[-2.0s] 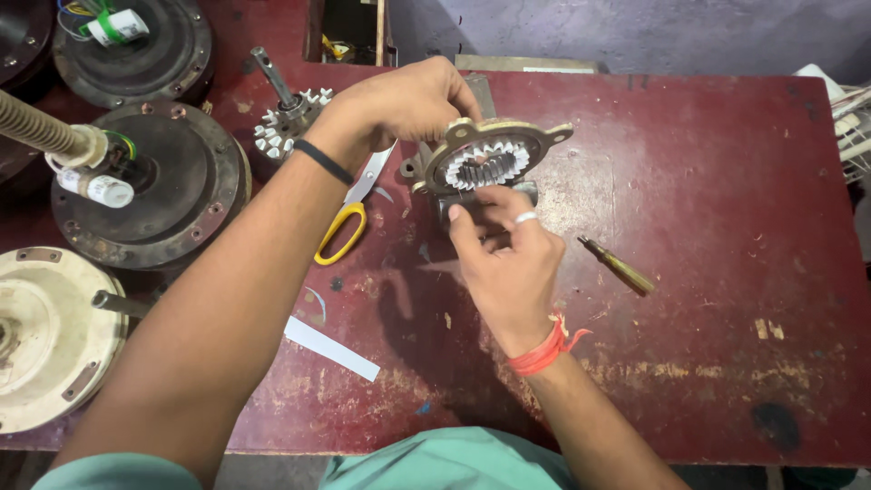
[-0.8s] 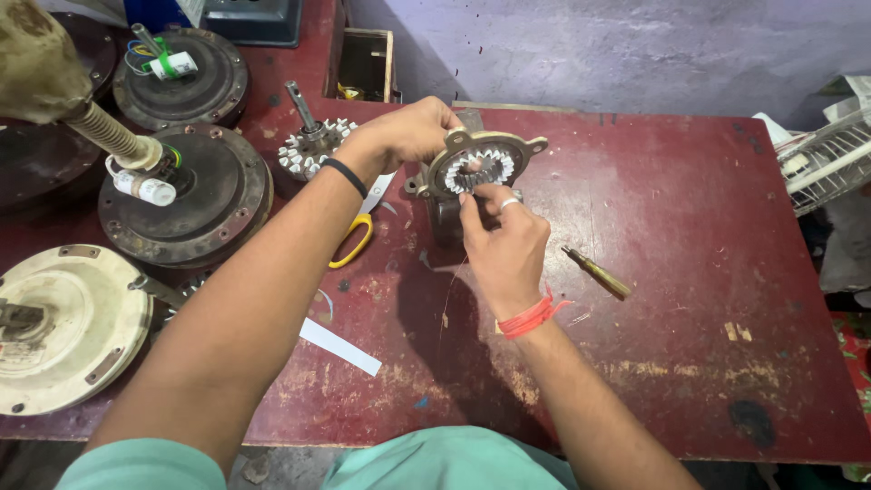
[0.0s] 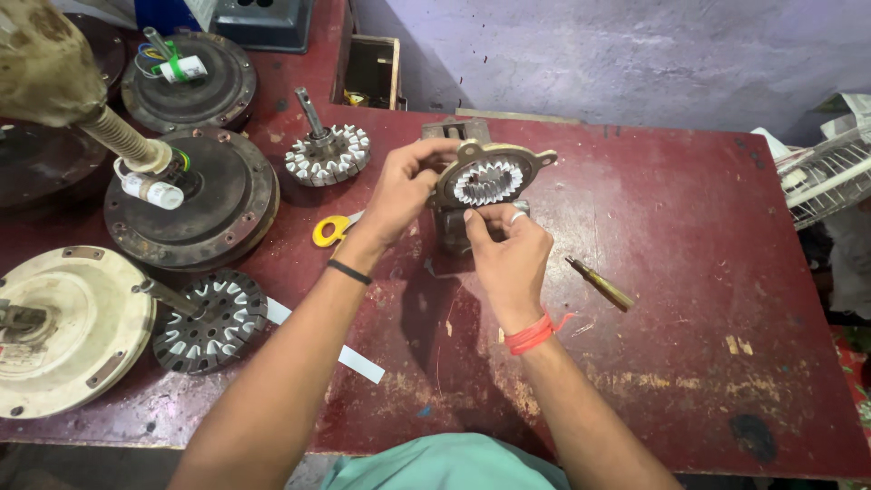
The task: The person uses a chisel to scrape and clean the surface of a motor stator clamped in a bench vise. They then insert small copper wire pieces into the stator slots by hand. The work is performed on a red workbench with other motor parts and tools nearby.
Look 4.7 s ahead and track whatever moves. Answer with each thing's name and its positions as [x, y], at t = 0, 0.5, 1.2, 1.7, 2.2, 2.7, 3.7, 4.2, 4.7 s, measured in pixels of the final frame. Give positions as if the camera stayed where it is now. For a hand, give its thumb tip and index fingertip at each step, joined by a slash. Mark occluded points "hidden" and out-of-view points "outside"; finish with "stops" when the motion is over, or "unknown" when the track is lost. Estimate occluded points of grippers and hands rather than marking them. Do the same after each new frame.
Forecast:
thin copper wire: [465, 212] [464, 228] [476, 218] [494, 237] [473, 260] [477, 261] [477, 251] [477, 258] [477, 243]
left hand: [439, 183]/[464, 148] [470, 237]/[481, 181] [478, 216]/[478, 183] [478, 214]/[478, 182] [473, 215]/[474, 178] [477, 214]/[476, 182] [474, 211]/[465, 166] [480, 211]/[471, 172] [482, 216]/[482, 184]
right hand: [471, 211]/[476, 212] [471, 215]/[470, 209] [479, 228]/[484, 213] [508, 247]/[511, 228] [482, 225]/[503, 155] [488, 214]/[492, 177] [491, 214]/[484, 181] [500, 213]/[530, 178] [478, 243]/[478, 242]

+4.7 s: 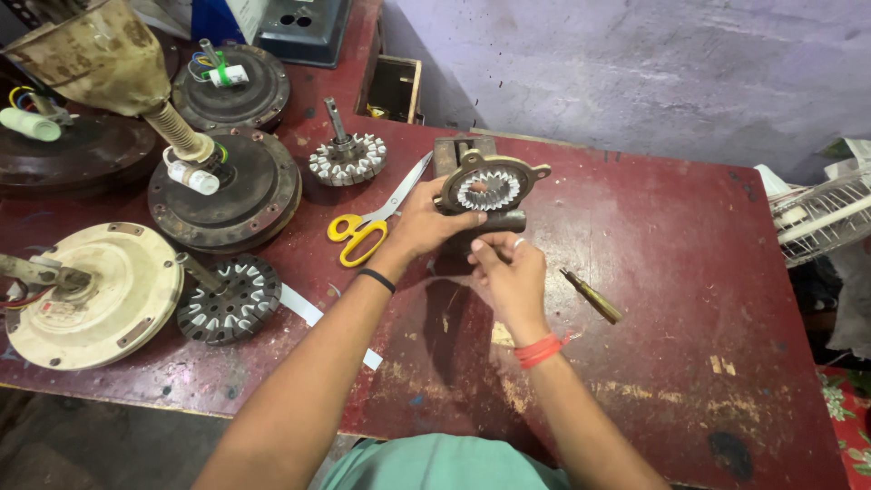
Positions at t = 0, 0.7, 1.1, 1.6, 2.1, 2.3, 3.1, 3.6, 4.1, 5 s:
thin copper wire: [475, 245] [476, 250] [483, 254] [481, 238] [498, 225] [510, 210] [494, 211] [503, 235] [498, 210] [495, 212]
right hand: [476, 244]/[476, 244] [632, 442]/[600, 449] [530, 279]/[543, 254] [484, 256]/[486, 250] [515, 237]/[527, 206] [525, 224]/[535, 202] [495, 217]/[502, 204] [516, 247]/[528, 224] [503, 209]/[517, 201] [497, 217]/[509, 204]

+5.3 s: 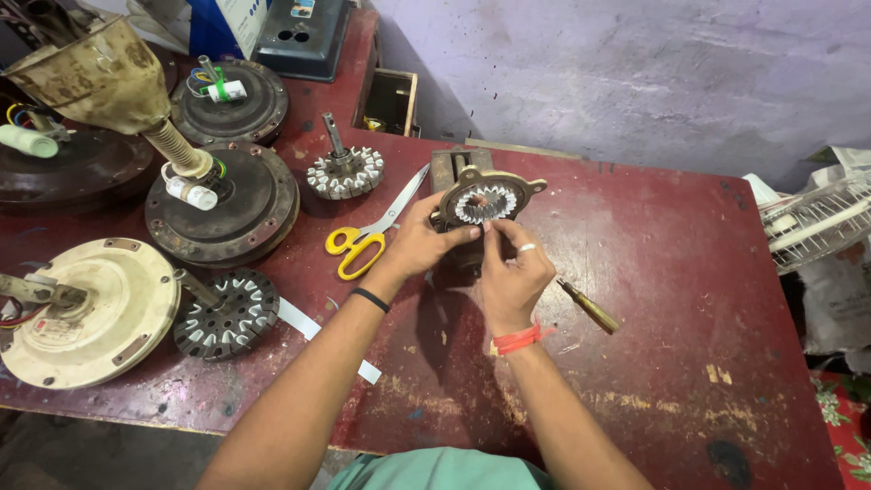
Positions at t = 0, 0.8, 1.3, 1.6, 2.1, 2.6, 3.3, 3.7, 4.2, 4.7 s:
thin copper wire: [486, 220] [486, 215] [483, 219] [448, 230] [475, 227] [466, 228] [475, 251] [470, 254] [470, 247] [465, 254]
left hand: [477, 234]/[478, 199] [449, 234]/[469, 217] [443, 235]/[450, 215] [439, 234]/[460, 215] [443, 232]/[459, 212] [450, 228]/[469, 212] [483, 236]/[481, 201] [473, 236]/[480, 203] [452, 228]/[466, 207] [487, 236]/[479, 203]
right hand: [489, 227]/[496, 222] [484, 231]/[488, 214] [483, 223]/[491, 217] [455, 235]/[470, 231] [476, 230]/[479, 232] [470, 233]/[478, 229] [477, 267]/[479, 263] [477, 267]/[478, 265] [470, 254]/[470, 257] [466, 262]/[468, 270]

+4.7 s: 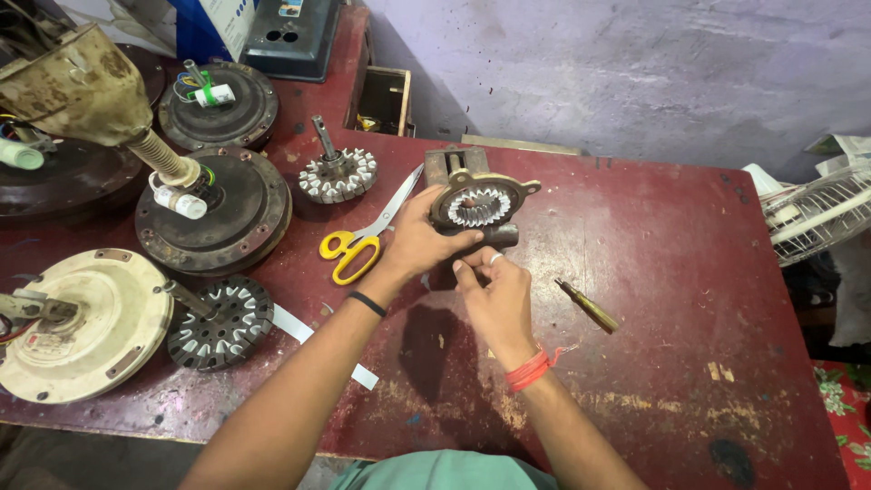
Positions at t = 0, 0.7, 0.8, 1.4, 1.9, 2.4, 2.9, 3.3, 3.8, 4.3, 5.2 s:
thin copper wire: [459, 255] [458, 247] [460, 244] [466, 236] [469, 233] [472, 223] [468, 225] [469, 225] [470, 228] [467, 227] [471, 244]
left hand: [480, 236]/[472, 202] [453, 230]/[466, 200] [439, 227]/[465, 197] [468, 197]/[458, 202] [469, 194]/[457, 199] [465, 192]/[460, 197] [467, 199]/[459, 207] [459, 199]/[450, 196] [469, 196]/[463, 202] [432, 210]/[457, 177] [478, 236]/[472, 206]
right hand: [460, 263]/[462, 271] [464, 262]/[467, 255] [466, 256]/[467, 250] [472, 243]/[473, 244] [474, 242]/[475, 239] [476, 238]/[477, 225] [472, 238]/[481, 235] [468, 235]/[476, 234] [472, 236]/[475, 230] [469, 234]/[475, 227] [471, 251]/[476, 244]

